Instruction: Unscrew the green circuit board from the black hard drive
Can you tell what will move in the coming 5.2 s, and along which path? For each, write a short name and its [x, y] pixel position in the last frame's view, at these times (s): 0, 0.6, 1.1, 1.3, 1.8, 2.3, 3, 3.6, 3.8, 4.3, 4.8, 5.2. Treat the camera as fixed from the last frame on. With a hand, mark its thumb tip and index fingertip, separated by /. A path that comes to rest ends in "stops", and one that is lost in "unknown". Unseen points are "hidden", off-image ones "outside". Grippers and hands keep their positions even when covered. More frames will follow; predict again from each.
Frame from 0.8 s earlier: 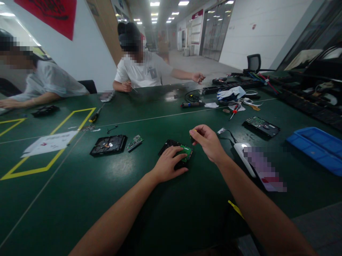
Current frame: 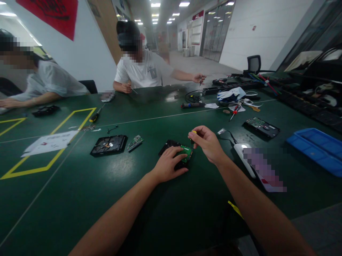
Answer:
right hand: [189, 134]/[192, 132] [195, 130]/[191, 132] [196, 130]/[194, 132] [198, 130]/[193, 131] [194, 131]/[195, 132] [197, 129]/[194, 129] [197, 128]/[194, 129] [196, 130]/[193, 131] [199, 128]/[193, 130] [196, 130]/[191, 129] [197, 129]/[193, 130] [194, 131]/[193, 131]

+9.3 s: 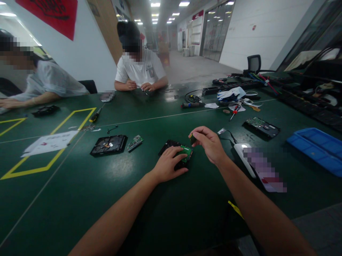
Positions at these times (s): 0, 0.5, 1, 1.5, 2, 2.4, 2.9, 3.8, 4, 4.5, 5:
small yellow and black screwdriver: [192, 139] [191, 140] [196, 137] [194, 139] [194, 138] [193, 140] [195, 140] [192, 133] [189, 131] [187, 128] [188, 127]
left hand: [187, 170]/[188, 155] [187, 170]/[188, 156] [187, 170]/[188, 156] [187, 170]/[188, 155] [187, 170]/[188, 155] [187, 170]/[189, 156] [187, 170]/[189, 156] [186, 164]/[186, 151] [186, 163]/[186, 151] stops
right hand: [194, 133]/[193, 134] [192, 133]/[193, 133] [198, 130]/[192, 132] [195, 131]/[193, 132] [196, 131]/[191, 132] [195, 132]/[195, 133] [194, 133]/[197, 132] [195, 127]/[194, 126] [190, 125]/[191, 125] [187, 121]/[185, 121] [190, 121]/[187, 120]

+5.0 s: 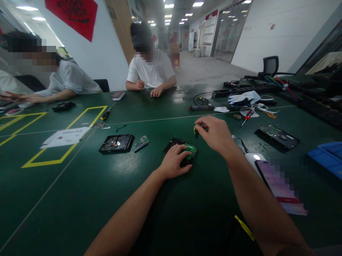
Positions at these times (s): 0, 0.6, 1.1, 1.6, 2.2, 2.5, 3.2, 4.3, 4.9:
right hand: [198, 126]/[195, 125] [202, 129]/[198, 128] [201, 130]/[193, 126] [199, 128]/[197, 131] [199, 134]/[199, 131] [199, 139]/[195, 130] [198, 137]/[197, 131] [200, 136]/[200, 132] [197, 137]/[194, 129]

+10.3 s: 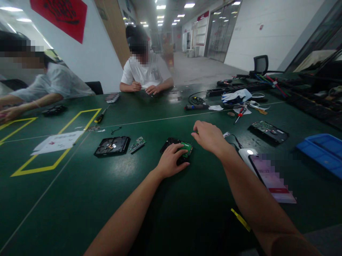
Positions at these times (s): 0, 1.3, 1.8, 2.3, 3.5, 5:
right hand: [195, 133]/[196, 130] [195, 133]/[195, 130] [193, 132]/[195, 129] [192, 133]/[195, 131] [191, 133]/[186, 127] [190, 122]/[194, 124]

